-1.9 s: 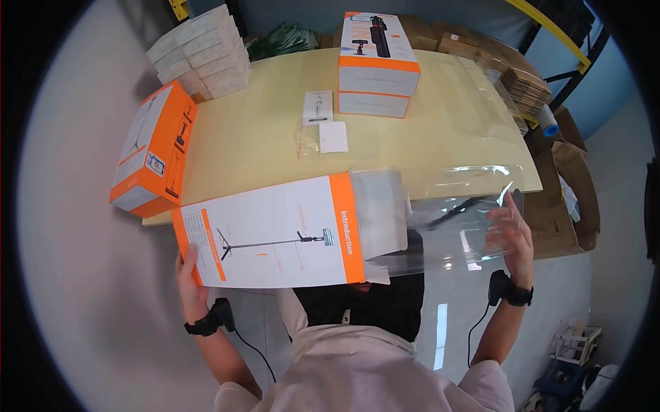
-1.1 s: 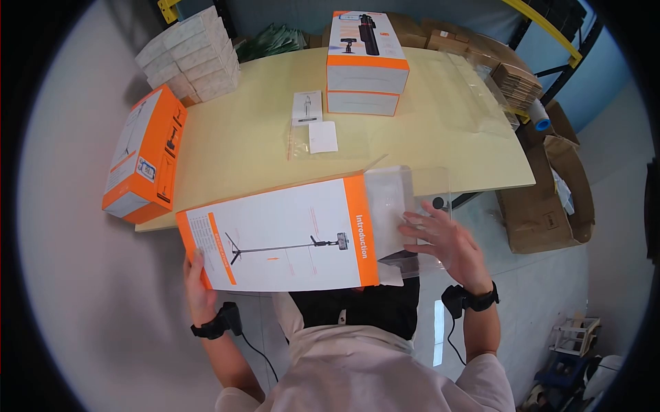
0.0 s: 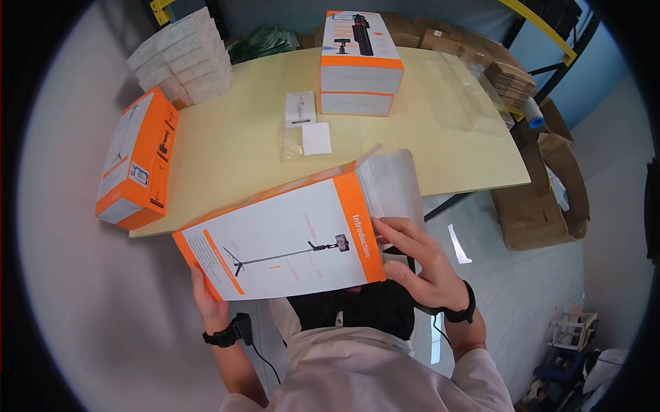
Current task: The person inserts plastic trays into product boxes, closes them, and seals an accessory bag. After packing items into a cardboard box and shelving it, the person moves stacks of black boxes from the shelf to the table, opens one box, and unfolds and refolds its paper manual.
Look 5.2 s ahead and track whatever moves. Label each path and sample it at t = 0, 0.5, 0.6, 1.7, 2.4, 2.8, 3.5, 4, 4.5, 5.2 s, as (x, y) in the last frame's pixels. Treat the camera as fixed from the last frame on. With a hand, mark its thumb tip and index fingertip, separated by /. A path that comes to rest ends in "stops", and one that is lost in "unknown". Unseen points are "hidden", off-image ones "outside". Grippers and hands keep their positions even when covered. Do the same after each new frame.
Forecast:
orange and white selfie stick box: (289, 235) (326, 211) (336, 214) (341, 297) (343, 299) (340, 299) (341, 294) stops
clear plastic tray: hidden (376, 146) (385, 151) (340, 248) hidden hidden hidden hidden hidden hidden
left hand: (191, 267)/(202, 248) (260, 296)/(262, 267) (277, 302)/(276, 272) (296, 287)/(299, 250) (308, 273)/(308, 244) (295, 256)/(293, 234) (305, 246)/(307, 232) (304, 244)/(306, 230) (314, 268)/(314, 242) (329, 275)/(322, 245)
right hand: (384, 262)/(375, 227) (428, 203)/(444, 164) (440, 207)/(449, 167) (383, 266)/(390, 188) (397, 251)/(378, 238) (387, 254)/(368, 238) (384, 240)/(367, 231) (380, 236)/(366, 228) (377, 272)/(367, 240) (371, 266)/(367, 237)

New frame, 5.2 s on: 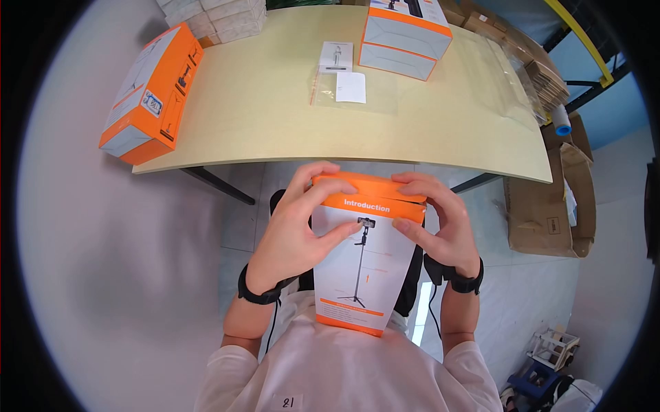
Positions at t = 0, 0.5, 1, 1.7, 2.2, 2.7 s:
orange and white selfie stick box: (361, 249) (359, 251) (363, 251) (366, 253) (390, 197) (109, 80)
left hand: (351, 228)/(351, 191) (356, 231)/(343, 192) (342, 218)/(339, 182) (345, 204)/(351, 194) (296, 265)/(289, 199) (68, 169)/(81, 153)
right hand: (398, 225)/(401, 191) (395, 222)/(397, 194) (400, 221)/(396, 197) (392, 212)/(392, 198) (502, 161)/(495, 142) (454, 137)/(452, 124)

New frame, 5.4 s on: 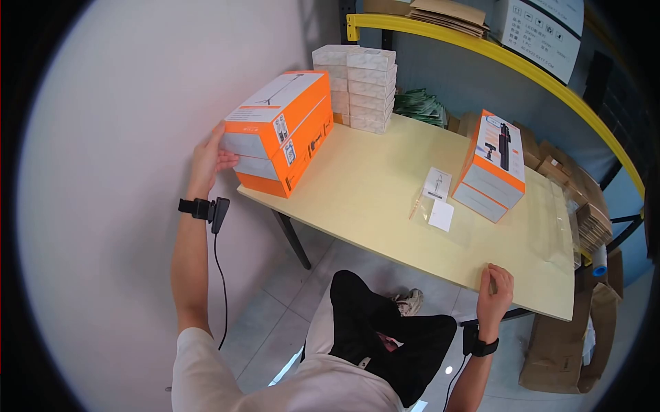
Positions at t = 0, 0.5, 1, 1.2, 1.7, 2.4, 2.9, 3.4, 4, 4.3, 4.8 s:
left hand: (222, 123)/(229, 132) (222, 123)/(228, 133) (222, 124)/(227, 139) (233, 143)/(207, 137) (276, 152)/(215, 131) (276, 154)/(217, 131) (276, 157)/(217, 131) (276, 158)/(213, 135) (268, 157)/(221, 135) (298, 196)/(289, 178) (376, 230)/(370, 208)
right hand: (488, 273)/(490, 272) (488, 272)/(489, 271) (488, 273)/(490, 271) (488, 273)/(490, 271) (488, 274)/(490, 272) (489, 273)/(490, 271) (489, 274)/(490, 271) (488, 274)/(490, 271) (490, 275)/(492, 271) (496, 262)/(496, 263) (529, 181)/(517, 193)

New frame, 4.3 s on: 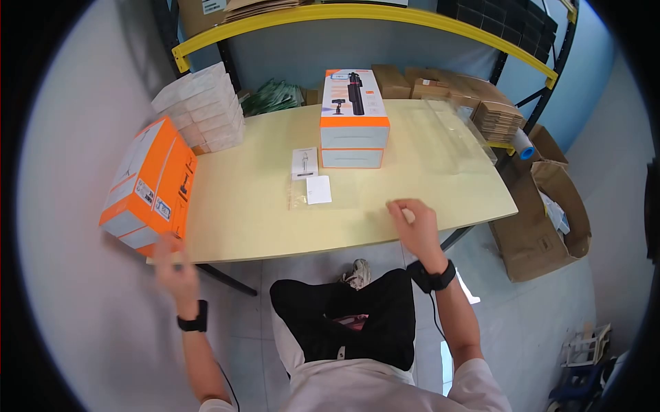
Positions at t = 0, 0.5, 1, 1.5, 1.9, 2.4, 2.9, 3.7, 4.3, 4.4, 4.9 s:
orange and white selfie stick box with blue label: (354, 107) (361, 105) (308, 220) (351, 302) (326, 308) (316, 302) (328, 309) (341, 330) (333, 291) (336, 291) (342, 287)
left hand: (181, 246)/(166, 235) (259, 238)/(245, 221) (269, 256)/(247, 205) (326, 325)/(301, 278) (319, 321)/(304, 289) (305, 318)/(304, 297) (296, 352)/(281, 301) (289, 324)/(283, 314) (286, 306)/(297, 309) (287, 309)/(299, 311) (269, 316)/(237, 257)
right hand: (391, 205)/(393, 206) (391, 113)/(387, 129) (387, 294)/(390, 246) (368, 307)/(382, 264) (351, 343)/(356, 292) (357, 330)/(354, 309) (362, 338)/(352, 336) (381, 302)/(361, 300) (355, 288)/(375, 260) (361, 285)/(373, 264) (413, 268)/(411, 254)

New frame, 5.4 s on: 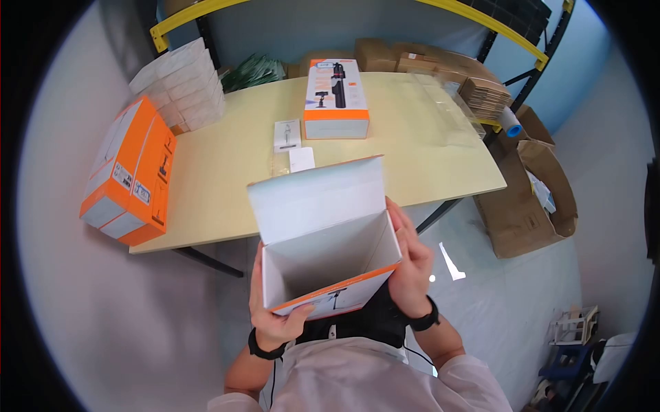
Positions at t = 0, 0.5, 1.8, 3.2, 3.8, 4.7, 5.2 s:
orange and white selfie stick box with blue label: (328, 255) (329, 257) (301, 251) (313, 261) (331, 283) (339, 275) (335, 279)
clear plastic tray: (443, 110) (443, 110) (500, 157) (490, 132) (437, 139) (343, 223) (328, 228)
left hand: (314, 304)/(259, 251) (303, 288)/(257, 236) (280, 291)/(259, 258) (288, 296)/(265, 255) (300, 312)/(284, 261) (311, 303)/(283, 255) (313, 308)/(273, 267)
right hand: (394, 235)/(381, 211) (389, 242)/(382, 207) (528, 194)/(535, 192) (558, 177)/(548, 165) (515, 104)/(488, 91) (394, 192)/(372, 187) (370, 235)/(371, 203)

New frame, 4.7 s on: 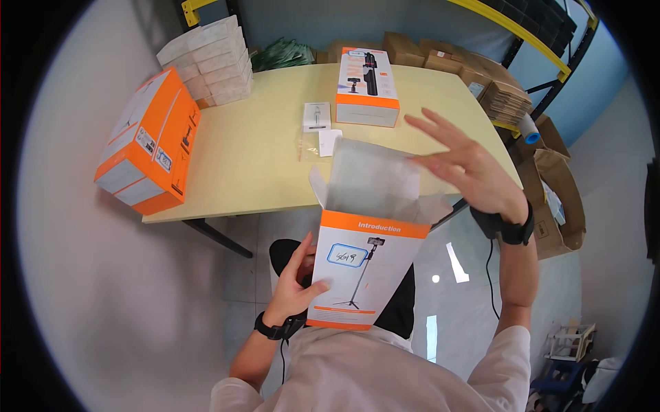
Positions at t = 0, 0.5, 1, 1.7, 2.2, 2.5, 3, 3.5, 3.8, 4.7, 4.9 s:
orange and white selfie stick box with blue label: (363, 255) (359, 259) (346, 276) (350, 277) (347, 278) (347, 276) stops
clear plastic tray: (373, 204) (358, 208) (340, 245) (348, 237) hidden hidden hidden hidden hidden hidden hidden
left hand: (332, 283)/(309, 231) (334, 288)/(296, 243) (320, 281)/(285, 229) (321, 261)/(322, 242) (309, 239)/(318, 234) (311, 235)/(309, 220) (317, 238)/(317, 225) (331, 250)/(326, 235) (337, 252)/(328, 234) (327, 253)/(326, 235) (331, 253)/(333, 233)
right hand: (432, 175)/(410, 169) (404, 215)/(407, 185) (387, 262)/(387, 232) (384, 240)/(377, 230) (379, 239)/(377, 212) (381, 229)/(371, 224) (382, 227)/(372, 223) (380, 225)/(372, 221) (379, 224)/(371, 220) (377, 252)/(370, 234) (377, 250)/(370, 233)

